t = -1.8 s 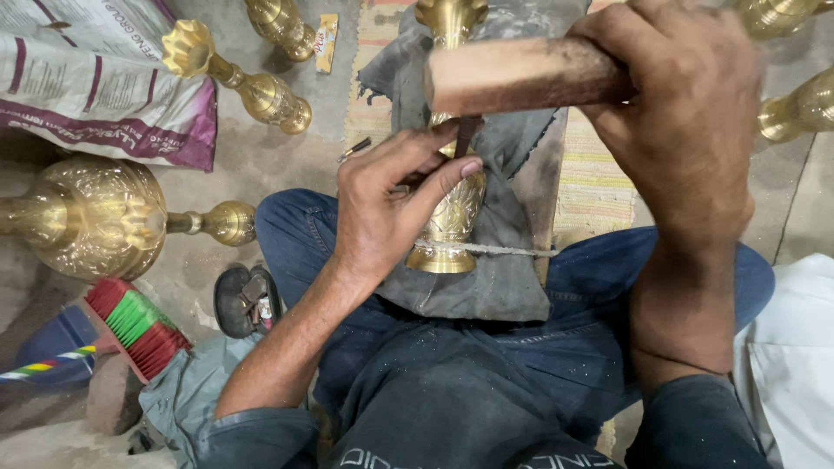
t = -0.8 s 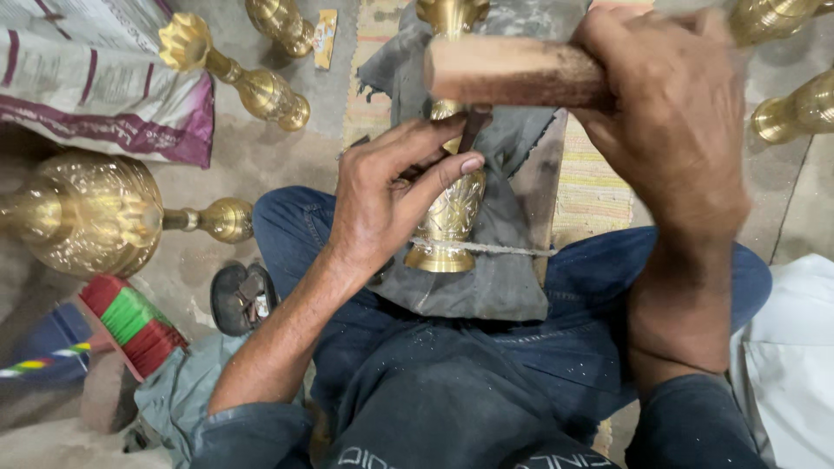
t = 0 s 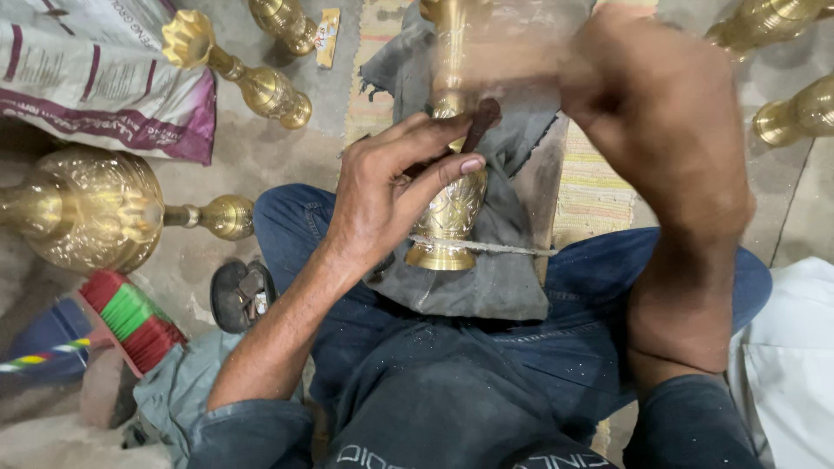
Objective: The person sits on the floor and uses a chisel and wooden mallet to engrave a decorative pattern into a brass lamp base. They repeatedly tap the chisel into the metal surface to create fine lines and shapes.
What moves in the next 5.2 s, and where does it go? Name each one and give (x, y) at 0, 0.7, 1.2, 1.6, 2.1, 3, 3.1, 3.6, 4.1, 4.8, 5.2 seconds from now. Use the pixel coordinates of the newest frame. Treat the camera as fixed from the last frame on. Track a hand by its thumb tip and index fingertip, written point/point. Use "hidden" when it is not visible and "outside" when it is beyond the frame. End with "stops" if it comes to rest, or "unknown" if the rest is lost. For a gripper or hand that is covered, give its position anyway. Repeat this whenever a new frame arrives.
wooden mallet stick: (534, 63) (547, 75) (568, 25) (546, 57) (583, 29) (572, 22) (546, 64) (582, 27) (548, 38) (602, 30) (561, 35)
dark metal chisel: (476, 135) (470, 135) (478, 131) (480, 133) (483, 134) (479, 126) (477, 131) (432, 100) (460, 114) (473, 124) (488, 132)
left hand: (474, 166)/(468, 123) (476, 163)/(468, 117) (476, 166)/(468, 121) (476, 171)/(473, 126) (475, 168)/(475, 120) (481, 161)/(472, 112) (479, 161)/(470, 113) (445, 124)/(440, 108) (466, 152)/(464, 124) (471, 161)/(468, 122) (486, 164)/(476, 134)
right hand: (584, 87)/(597, 70) (578, 61)/(606, 43) (556, 74)/(588, 19) (568, 72)/(589, 49) (548, 90)/(581, 57) (554, 81)/(578, 47) (582, 70)/(607, 39) (575, 59)/(606, 30) (589, 77)/(598, 33) (555, 71)/(599, 29) (587, 69)/(620, 33)

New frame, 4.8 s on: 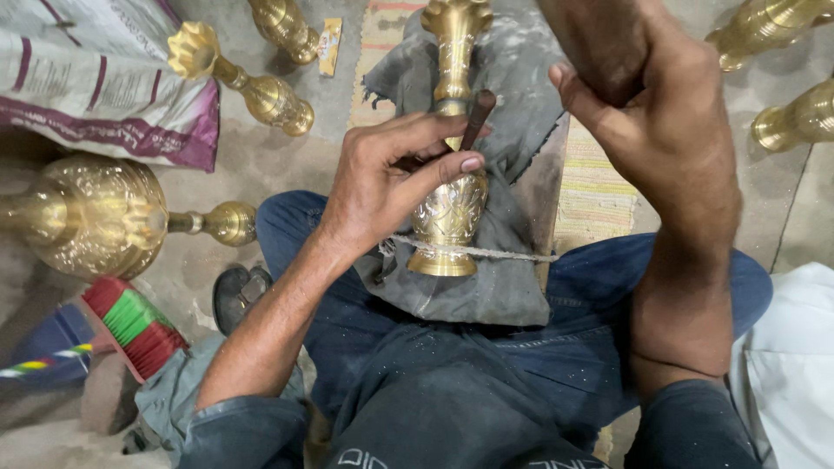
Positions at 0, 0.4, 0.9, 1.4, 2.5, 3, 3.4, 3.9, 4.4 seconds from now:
wooden mallet stick: (599, 39) (559, 44) (663, 27) (567, 50) (531, 39) (585, 1) (536, 29) (580, 22) (526, 55)
dark metal chisel: (473, 132) (488, 139) (478, 128) (481, 126) (470, 103) (468, 110) stops
left hand: (471, 168)/(468, 129) (486, 170)/(476, 141) (480, 164)/(469, 129) (482, 161)/(475, 131) (478, 137)/(471, 111) (476, 137)/(466, 115) (476, 140)/(471, 112) stops
right hand: (553, 80)/(597, 39) (585, 77)/(617, 42) (588, 36)/(618, 68) (582, 77)/(601, 45) (555, 75)/(569, 32) (543, 55)/(569, 49) (548, 70)/(568, 46) (542, 60)/(566, 49) (541, 83)/(558, 43)

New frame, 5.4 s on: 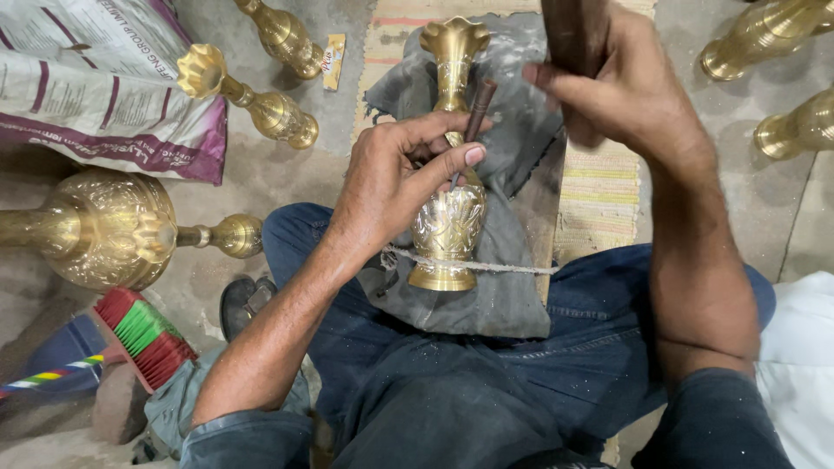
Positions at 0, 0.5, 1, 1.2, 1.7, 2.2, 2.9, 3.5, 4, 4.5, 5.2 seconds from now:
wooden mallet stick: (576, 46) (522, 63) (572, 38) (566, 32) (548, 38) (538, 75) (548, 35) (589, 29) (566, 37) (524, 60) (546, 44)
left hand: (478, 156)/(482, 122) (475, 153)/(482, 123) (473, 150)/(473, 123) (477, 149)/(472, 123) (473, 166)/(469, 129) (474, 169)/(464, 138) (475, 144)/(480, 116) (477, 147)/(481, 118) (477, 147)/(486, 119) (475, 147)/(484, 119) (479, 147)/(475, 120)
right hand: (537, 84)/(566, 89) (550, 99)/(570, 65) (549, 89)/(576, 91) (547, 88)/(557, 60) (575, 65)/(592, 24) (570, 103)/(581, 66) (556, 77)/(580, 42) (551, 69)/(599, 63) (539, 93)/(574, 92) (541, 90)/(555, 55) (564, 74)/(586, 46)

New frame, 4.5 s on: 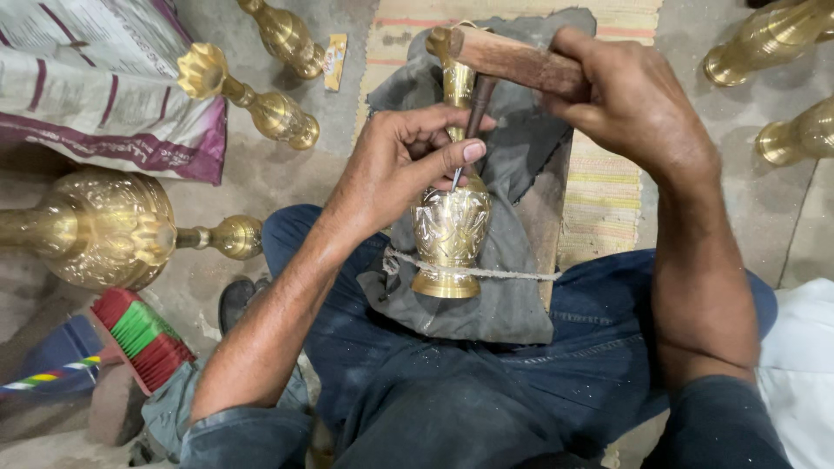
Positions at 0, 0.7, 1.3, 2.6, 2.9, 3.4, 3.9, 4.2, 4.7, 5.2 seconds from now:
wooden mallet stick: (528, 64) (550, 48) (583, 45) (442, 158) (467, 150) (472, 144) (465, 136) (485, 104) (529, 102) (541, 91)
dark metal chisel: (473, 126) (478, 124) (479, 125) (378, 104) (359, 103) (368, 83) (375, 88) (374, 101) (454, 176) (469, 175)
left hand: (478, 151)/(487, 122) (483, 151)/(478, 123) (487, 149)/(481, 120) (396, 116)/(394, 86) (381, 117)/(386, 97) (388, 104)/(395, 77) (398, 104)/(395, 81) (398, 112)/(390, 88) (466, 206)/(458, 171) (475, 207)/(460, 177)
right hand: (545, 94)/(559, 59) (568, 78)/(591, 50) (549, 84)/(570, 89) (459, 223)/(485, 127) (481, 222)/(481, 148) (487, 220)/(481, 142) (484, 213)/(484, 129) (488, 170)/(485, 113) (564, 124)/(558, 68) (596, 116)/(601, 82)

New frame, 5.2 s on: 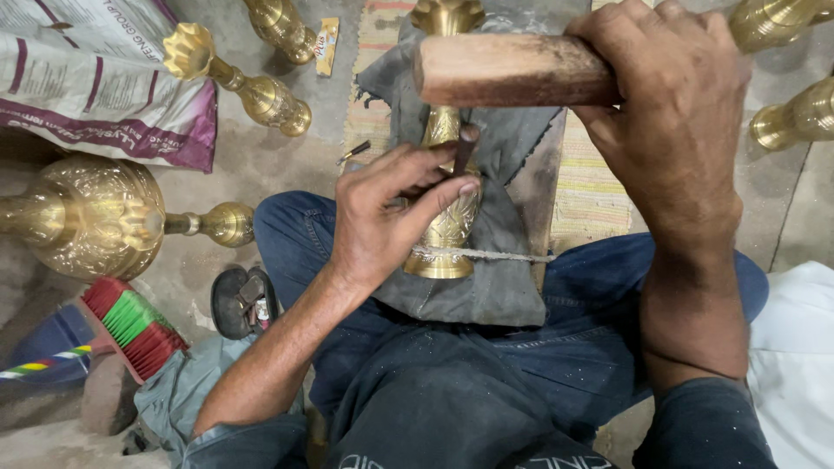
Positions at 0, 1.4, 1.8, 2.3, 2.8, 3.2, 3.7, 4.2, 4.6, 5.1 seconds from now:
wooden mallet stick: (534, 72) (576, 47) (542, 72) (576, 45) (558, 31) (529, 81) (549, 53) (528, 91) (540, 45) (517, 84)
dark metal chisel: (461, 158) (460, 150) (464, 151) (452, 139) (466, 148) (469, 148) (455, 140) (466, 151) stops
left hand: (468, 191)/(453, 160) (465, 188)/(452, 148) (469, 188)/(455, 145) (463, 175)/(447, 138) (472, 183)/(459, 142) (474, 181)/(463, 144) (465, 174)/(452, 134) (475, 178)/(458, 140) (472, 182)/(458, 136) (475, 181)/(464, 140)
right hand: (590, 97)/(595, 61) (533, 94)/(557, 32) (555, 101)/(582, 63) (559, 77)/(587, 32) (548, 80)/(583, 39) (560, 96)/(592, 59) (564, 82)/(597, 36) (553, 109)/(586, 75) (537, 111)/(564, 87) (556, 96)/(578, 64)

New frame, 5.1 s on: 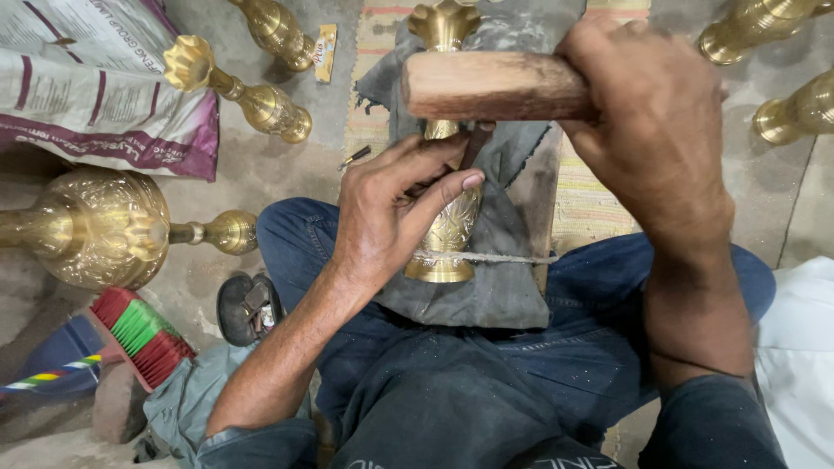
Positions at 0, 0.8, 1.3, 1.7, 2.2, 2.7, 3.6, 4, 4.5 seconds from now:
wooden mallet stick: (515, 86) (594, 46) (536, 47) (572, 32) (527, 74) (542, 41) (635, 33) (527, 63) (570, 41)
dark metal chisel: (470, 152) (469, 145) (473, 147) (457, 139) (468, 144) (428, 124) (464, 133) stops
left hand: (475, 184)/(463, 143) (472, 184)/(460, 141) (475, 183)/(463, 144) (464, 176)/(447, 139) (474, 177)/(460, 140) (443, 155)/(429, 111) (468, 170)/(464, 127) (470, 167)/(461, 124) (465, 170)/(456, 129)
right hand: (554, 97)/(575, 65) (549, 95)/(572, 49) (540, 108)/(567, 84) (560, 83)/(582, 21) (560, 90)/(591, 51) (556, 83)/(586, 36) (559, 74)/(586, 50) (556, 81)/(583, 39) (530, 95)/(552, 44)

